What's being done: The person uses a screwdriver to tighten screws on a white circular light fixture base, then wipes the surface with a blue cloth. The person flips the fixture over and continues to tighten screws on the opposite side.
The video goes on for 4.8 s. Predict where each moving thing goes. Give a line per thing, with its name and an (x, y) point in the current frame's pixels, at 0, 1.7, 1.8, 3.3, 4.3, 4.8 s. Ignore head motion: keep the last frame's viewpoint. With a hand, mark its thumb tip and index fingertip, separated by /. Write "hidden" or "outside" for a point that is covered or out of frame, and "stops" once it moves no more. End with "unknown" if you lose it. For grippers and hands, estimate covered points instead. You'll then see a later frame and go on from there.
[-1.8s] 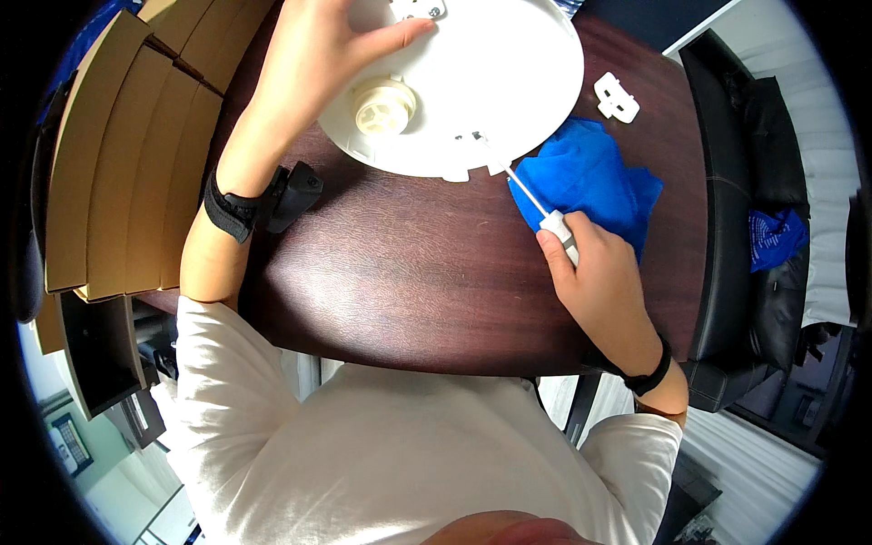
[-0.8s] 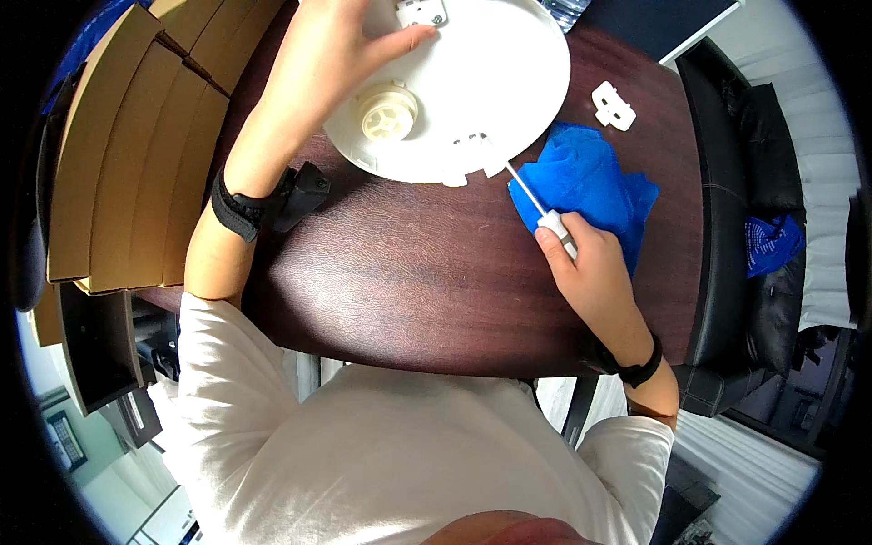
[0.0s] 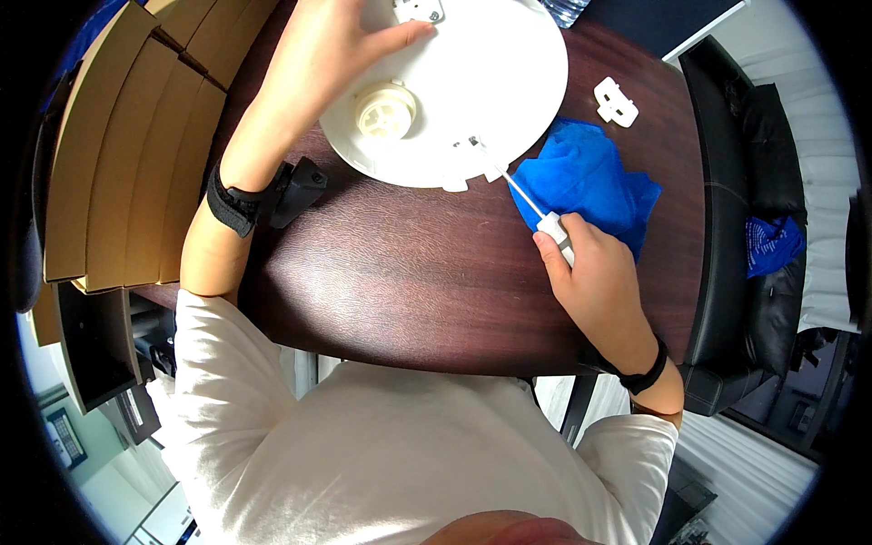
white round light fixture base: (440, 74) (456, 73) (456, 74) (456, 89) (452, 77) (452, 75)
left hand: (428, 24)/outside (362, 52)/(409, 6) (359, 50)/(405, 9) (361, 71)/(344, 67) (353, 30)/(351, 44) (362, 25)/(353, 45)
right hand: (536, 237)/(562, 244) (528, 235)/(551, 244) (527, 236)/(551, 244) (545, 250)/(570, 250) (538, 227)/(564, 234) (547, 215)/(563, 232)

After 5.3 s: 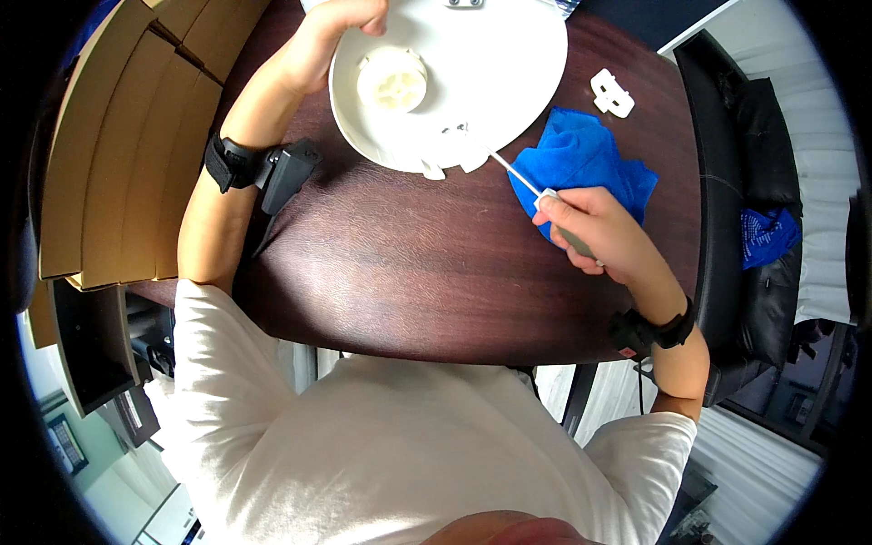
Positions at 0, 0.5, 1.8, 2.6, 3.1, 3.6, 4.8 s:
screwdriver with white and grey handle: (537, 193) (527, 210) (497, 205) (509, 218) (524, 196) stops
left hand: (353, 18)/(347, 36) (343, 27)/(363, 28) (352, 22)/(389, 9) (360, 22)/outside (348, 26)/(373, 24) (358, 29)/(371, 34) (364, 24)/outside
right hand: (541, 198)/(541, 227) (536, 209)/(528, 242) (515, 207)/(488, 243) (507, 237)/(525, 249) (521, 217)/(549, 223) (524, 218)/(554, 221) (519, 216)/(544, 222)

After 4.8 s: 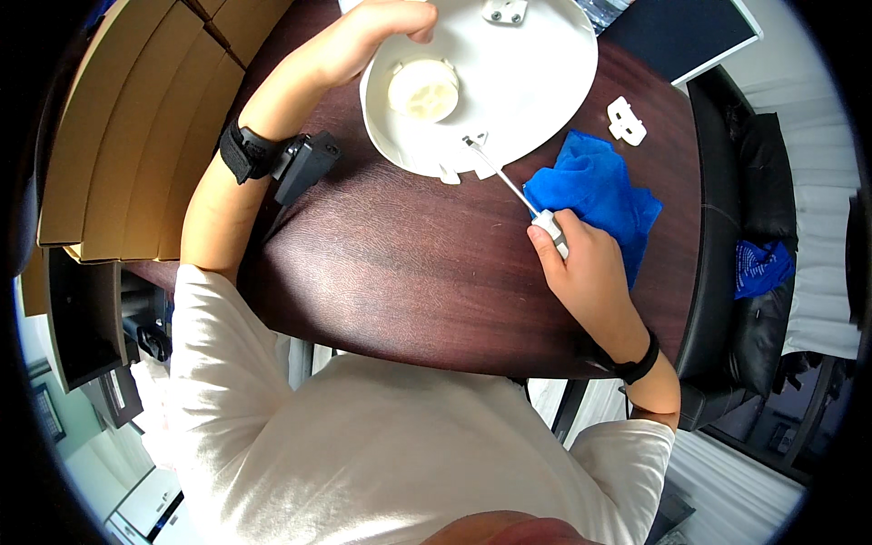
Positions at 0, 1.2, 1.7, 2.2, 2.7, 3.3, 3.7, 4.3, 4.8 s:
screwdriver with white and grey handle: (535, 213) (535, 218) (533, 219) (514, 219) (516, 213) (536, 205) (538, 204) (536, 197) (532, 186)
left hand: (405, 28)/(439, 7) (383, 45)/(430, 5) (385, 50)/(435, 8) (392, 49)/outside (408, 39)/outside (415, 14)/(420, 23) (426, 11)/(436, 20) (415, 9)/(412, 27) (413, 3)/(404, 19)
right hand: (531, 232)/(554, 240) (532, 237)/(555, 247) (527, 239)/(550, 247) (506, 235)/(521, 252) (512, 230)/(518, 248) (528, 227)/(556, 231) (533, 224)/(560, 229) (531, 220)/(560, 220) (528, 200)/(557, 215)

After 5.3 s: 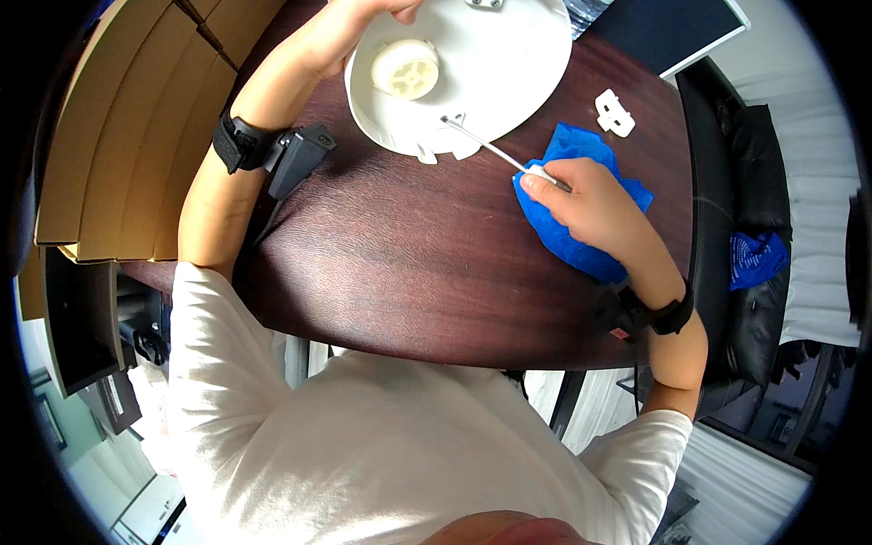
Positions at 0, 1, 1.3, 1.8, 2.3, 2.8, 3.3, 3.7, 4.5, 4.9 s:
screwdriver with white and grey handle: (525, 169) (533, 164) (532, 166) (532, 170) (530, 173) (529, 160) (523, 164) (523, 170) (519, 174) (588, 176)
left hand: (408, 1)/(392, 20) (397, 1)/(386, 18) outside/(387, 18) outside/(386, 15) outside/(385, 16) outside/(394, 17) outside/(396, 14) outside/(394, 12) outside/(392, 8) (389, 15)/outside
right hand: (523, 178)/(545, 202) (533, 168)/(544, 195) (532, 170)/(540, 199) (531, 170)/(535, 202) (526, 173)/(530, 203) (528, 173)/(558, 195) (517, 179)/(552, 197) (513, 175)/(543, 204) (514, 170)/(536, 210) (521, 191)/(542, 223)

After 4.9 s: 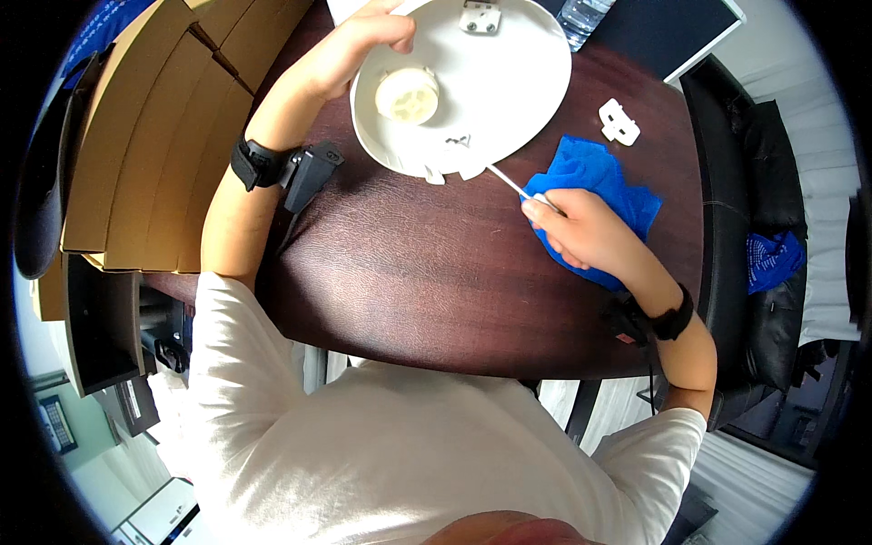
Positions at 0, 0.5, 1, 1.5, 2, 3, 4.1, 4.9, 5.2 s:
white round light fixture base: (461, 79) (460, 88) (467, 91) (465, 91) (469, 103) (469, 112) (446, 117) (425, 110) (427, 107)
screwdriver with white and grey handle: (581, 187) (641, 188) (650, 216) (617, 219) stops
blue cloth: (591, 198) (591, 198) (591, 198) (577, 203) (539, 178) (545, 205) (531, 206) (540, 215) (545, 227)
left hand: (391, 41)/(436, 9) (402, 37)/(442, 18) (412, 40)/(442, 34) (409, 44)/(446, 25) (418, 43)/(424, 50) (449, 47)/(469, 7) (444, 69)/outside (418, 40)/outside (422, 40)/outside
right hand: (527, 205)/(548, 235) (646, 202)/(642, 214) (655, 226)/(659, 224) (552, 225)/(580, 167) (508, 201)/(505, 169) (505, 246)/(491, 207) (477, 228)/(468, 191) (506, 252)/(489, 211) (553, 234)/(540, 181)

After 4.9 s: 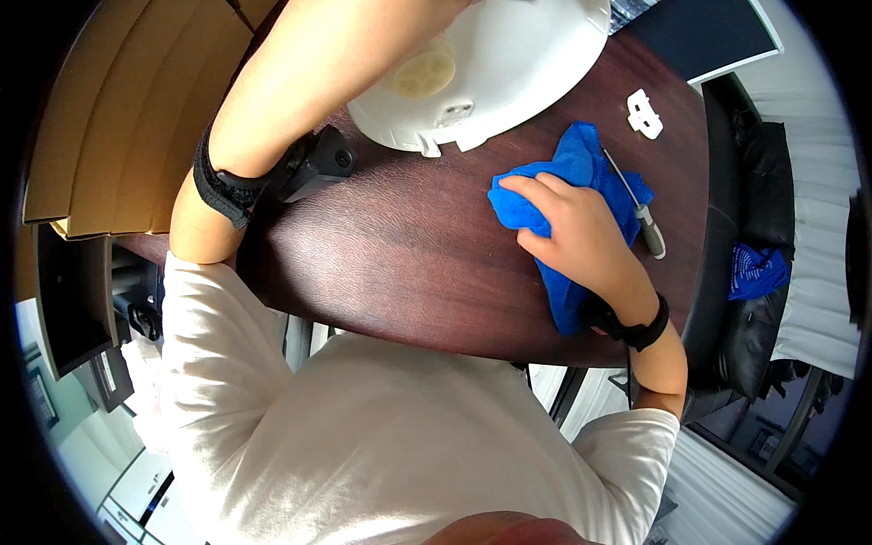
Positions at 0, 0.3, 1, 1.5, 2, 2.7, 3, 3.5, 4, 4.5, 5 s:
white round light fixture base: (480, 61) (480, 58) (500, 50) (506, 54) (489, 55) (484, 61) (486, 67) (485, 71) (486, 65) (493, 76) (486, 72)
blue cloth: (572, 198) (582, 213) (648, 236) (617, 230) (617, 230) (617, 230) (617, 230) (617, 221) (593, 228) (549, 192) (540, 192)
right hand: (522, 229)/(510, 183) (578, 218)/(574, 161) (687, 237)/(692, 176) (643, 220)/(651, 193) (646, 214)/(649, 204) (748, 303)/(748, 302) (715, 272)/(718, 269) (644, 239)/(661, 212) (588, 191)/(617, 181) (486, 197)/(501, 185) (480, 164)/(505, 148)

